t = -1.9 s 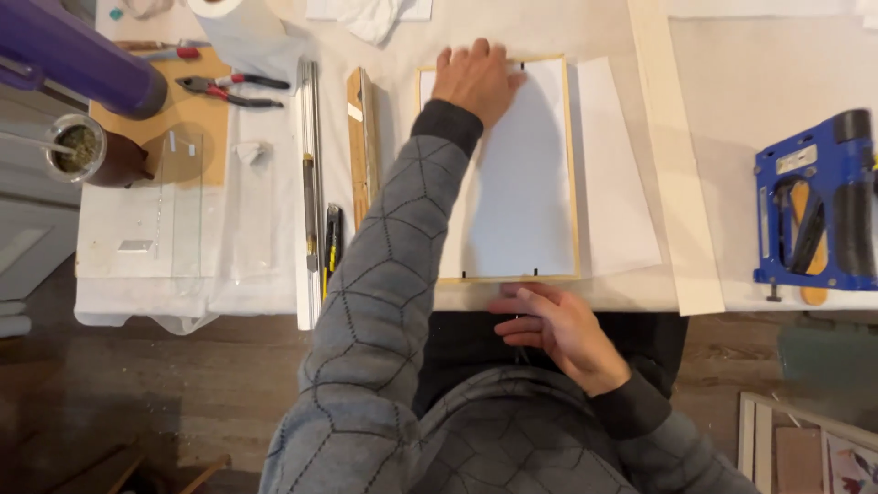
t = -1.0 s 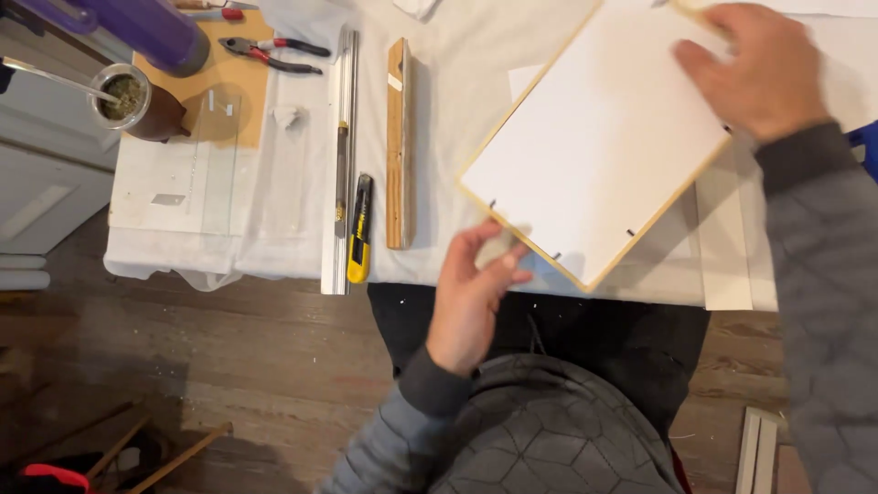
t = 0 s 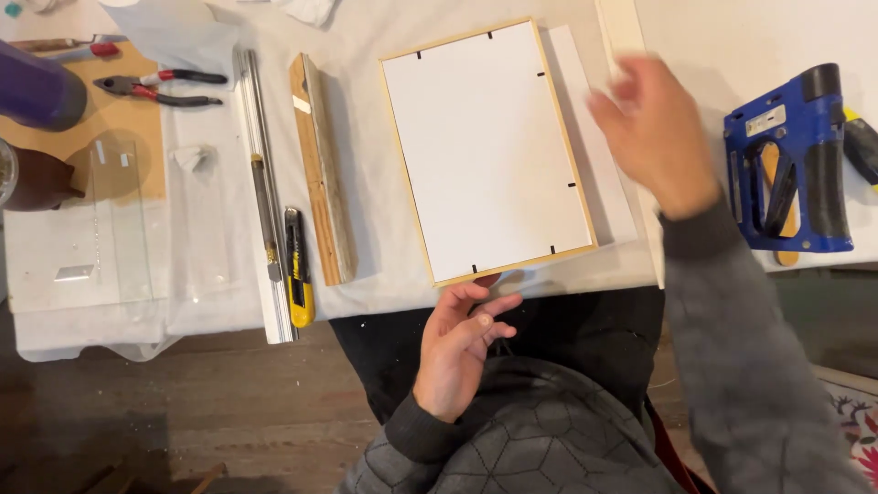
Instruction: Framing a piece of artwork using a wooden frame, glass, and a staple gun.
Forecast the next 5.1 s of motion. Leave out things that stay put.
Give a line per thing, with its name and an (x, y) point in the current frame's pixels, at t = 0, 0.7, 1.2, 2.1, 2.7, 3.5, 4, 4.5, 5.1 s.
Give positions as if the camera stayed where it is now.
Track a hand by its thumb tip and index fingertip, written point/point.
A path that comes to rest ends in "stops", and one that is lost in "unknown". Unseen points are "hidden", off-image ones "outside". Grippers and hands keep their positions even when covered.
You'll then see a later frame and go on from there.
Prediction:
wooden picture frame with purple artwork: (487, 151) (487, 148) (486, 147) (483, 158) (484, 162) (483, 161) (481, 171) stops
wooden block with white tape: (321, 169) (321, 169) (321, 169) (321, 169) (289, 149) (388, 168) (394, 185) (399, 188) (389, 183)
blue staple gun: (789, 165) (789, 165) (789, 165) (789, 165) (789, 165) (789, 165) (782, 156) (583, 107) (387, 113)
plain white paper sheet: (593, 137) (590, 149) (575, 156) stops
left hand: (484, 319)/(482, 293) (458, 319)/(463, 291) (449, 317)/(454, 295) (427, 196)/(391, 160) (327, 164)/(281, 130) (413, 173)/(378, 146) (414, 149)/(361, 119) (416, 137)/(389, 131) (406, 134)/(382, 123)
right hand: (584, 101)/(613, 65) (602, 213)/(630, 183) (602, 218)/(621, 195) (561, 193)/(568, 171) (566, 202)/(572, 183) (567, 202)/(571, 178) (781, 115)/(790, 117) (577, 102)/(584, 59) (441, 115)/(448, 74)

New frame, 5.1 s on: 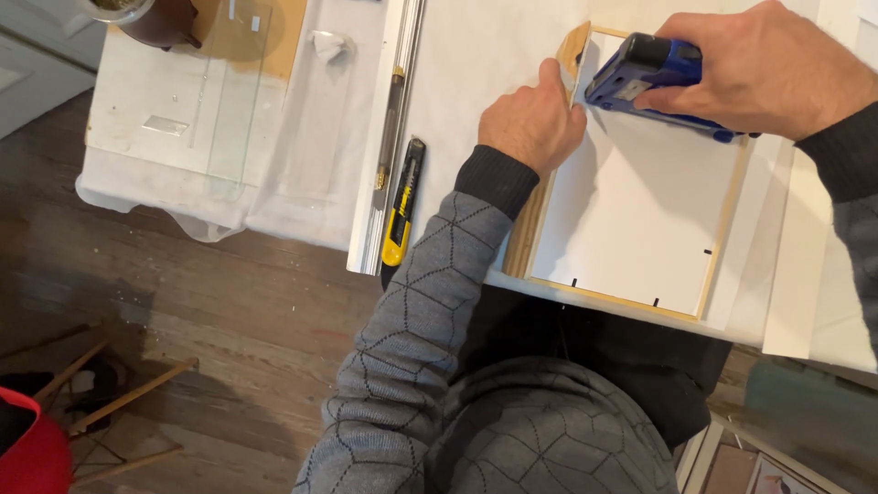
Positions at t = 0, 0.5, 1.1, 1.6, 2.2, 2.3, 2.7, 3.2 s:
wooden block with white tape: (546, 154) (550, 152) (553, 153) (561, 141) (565, 167) (568, 167) (569, 165) (569, 155)
blue staple gun: (658, 82) (664, 92) (670, 91) (693, 163) (636, 249) stops
left hand: (574, 105)/(548, 81) (579, 108)/(554, 82) (582, 107)/(557, 82) (560, 218)/(533, 156) (565, 238)/(539, 204) (565, 240)/(539, 204) (563, 236)/(539, 205) (565, 229)/(539, 192)
right hand: (648, 103)/(677, 59) (640, 110)/(665, 60) (647, 113)/(664, 77) (658, 177)/(677, 153) (625, 261)/(641, 232) (626, 261)/(640, 231) (625, 259)/(638, 228) (630, 253)/(650, 221)

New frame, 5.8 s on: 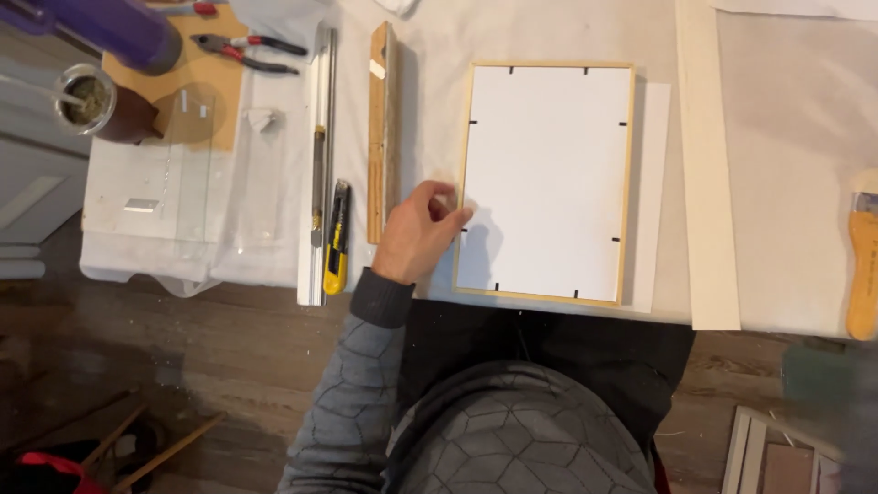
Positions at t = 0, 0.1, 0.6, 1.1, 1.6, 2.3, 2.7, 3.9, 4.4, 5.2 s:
wooden picture frame with purple artwork: (546, 182) (549, 182) (560, 160) (587, 123) (589, 146) (590, 171) (705, 188) (615, 60) (620, 54) (613, 72)
flat brush with wooden handle: (863, 254) (863, 254) (863, 254) (863, 254) (863, 254) (863, 254) hidden (864, 250) (806, 216) (593, 91)
left hand: (468, 214)/(449, 199) (467, 204)/(451, 184) (469, 189)/(460, 157) (442, 181)/(429, 129) (452, 189)/(460, 148) (464, 200)/(482, 177) (486, 283)/(504, 237) (497, 73)/(516, 51) (501, 66)/(517, 39) (508, 67)/(528, 49)
right hand: (793, 190)/(798, 176) (724, 192)/(732, 179) (641, 197)/(652, 163) (723, 197)/(753, 131) (714, 206)/(718, 149) (716, 208)/(680, 176) (857, 284)/(817, 264) (849, 312)/(839, 321) unknown

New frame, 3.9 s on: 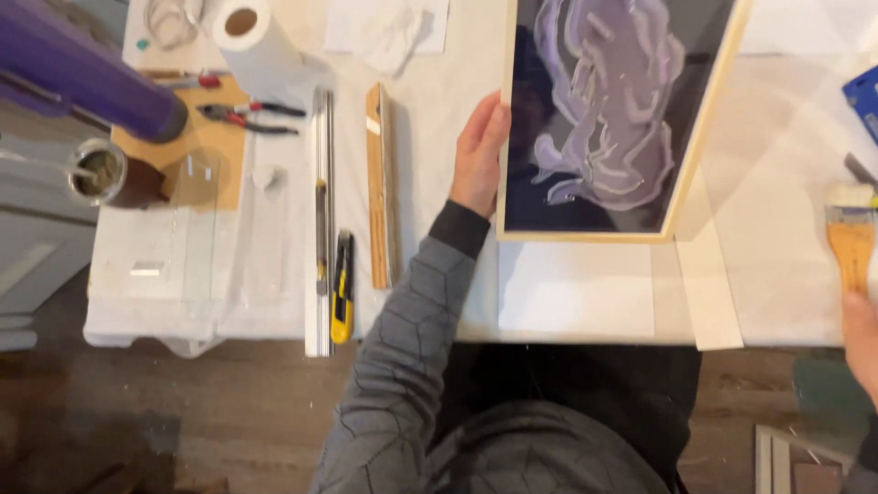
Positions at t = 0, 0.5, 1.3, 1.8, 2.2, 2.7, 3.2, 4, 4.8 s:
wooden picture frame with purple artwork: (610, 96) (620, 93) (616, 107) (623, 117) (613, 113) (588, 107) (586, 102) (614, 92) (645, 168)
flat brush with wooden handle: (852, 247) (795, 219) (602, 126) (653, 132) (702, 325) (842, 166) (789, 215) (788, 202) (788, 202)
left hand: (503, 113)/(517, 93) (506, 107)/(517, 83) (512, 108)/(528, 91) (516, 115)/(529, 95) (500, 113)/(514, 93) (477, 99)/(502, 81) (469, 99)/(505, 83) (482, 117)/(515, 87) (461, 211)/(516, 178)

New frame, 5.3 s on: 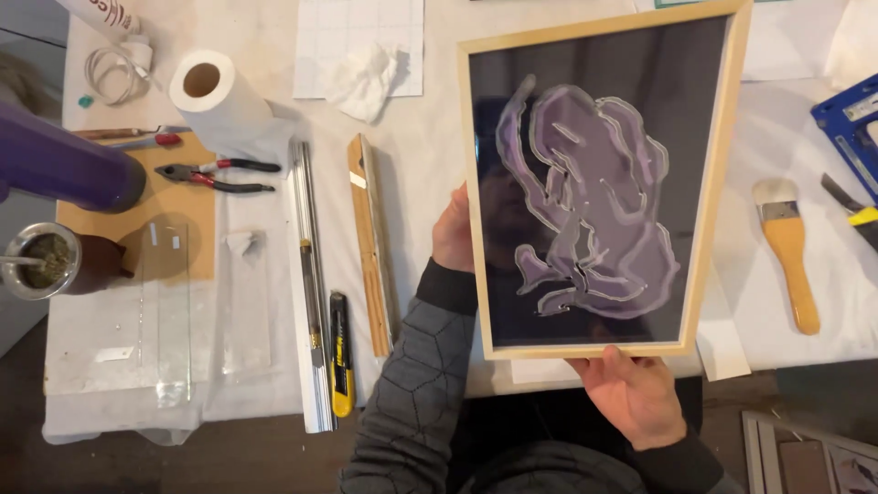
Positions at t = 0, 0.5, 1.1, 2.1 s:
wooden picture frame with purple artwork: (593, 192) (571, 218) (590, 186) (567, 42)
left hand: (452, 195)/(503, 175) (457, 174)/(494, 161) (468, 163)/(505, 152) (514, 139)/(518, 127)
right hand: (613, 347)/(608, 323) (665, 283)/(663, 236) (706, 381)/(617, 281) (620, 149)/(600, 128)

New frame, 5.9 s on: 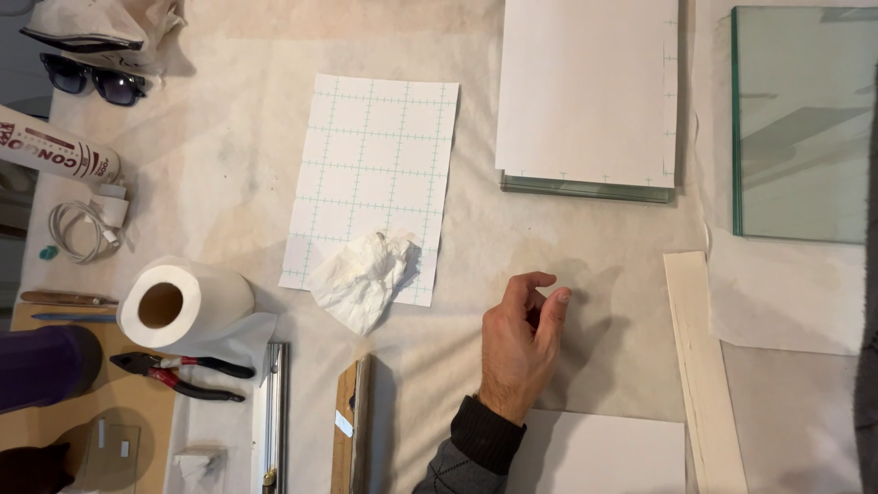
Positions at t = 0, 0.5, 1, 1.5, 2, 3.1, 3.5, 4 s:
flat brush with wooden handle: outside outside outside outside outside (783, 285) (560, 146) (837, 138)

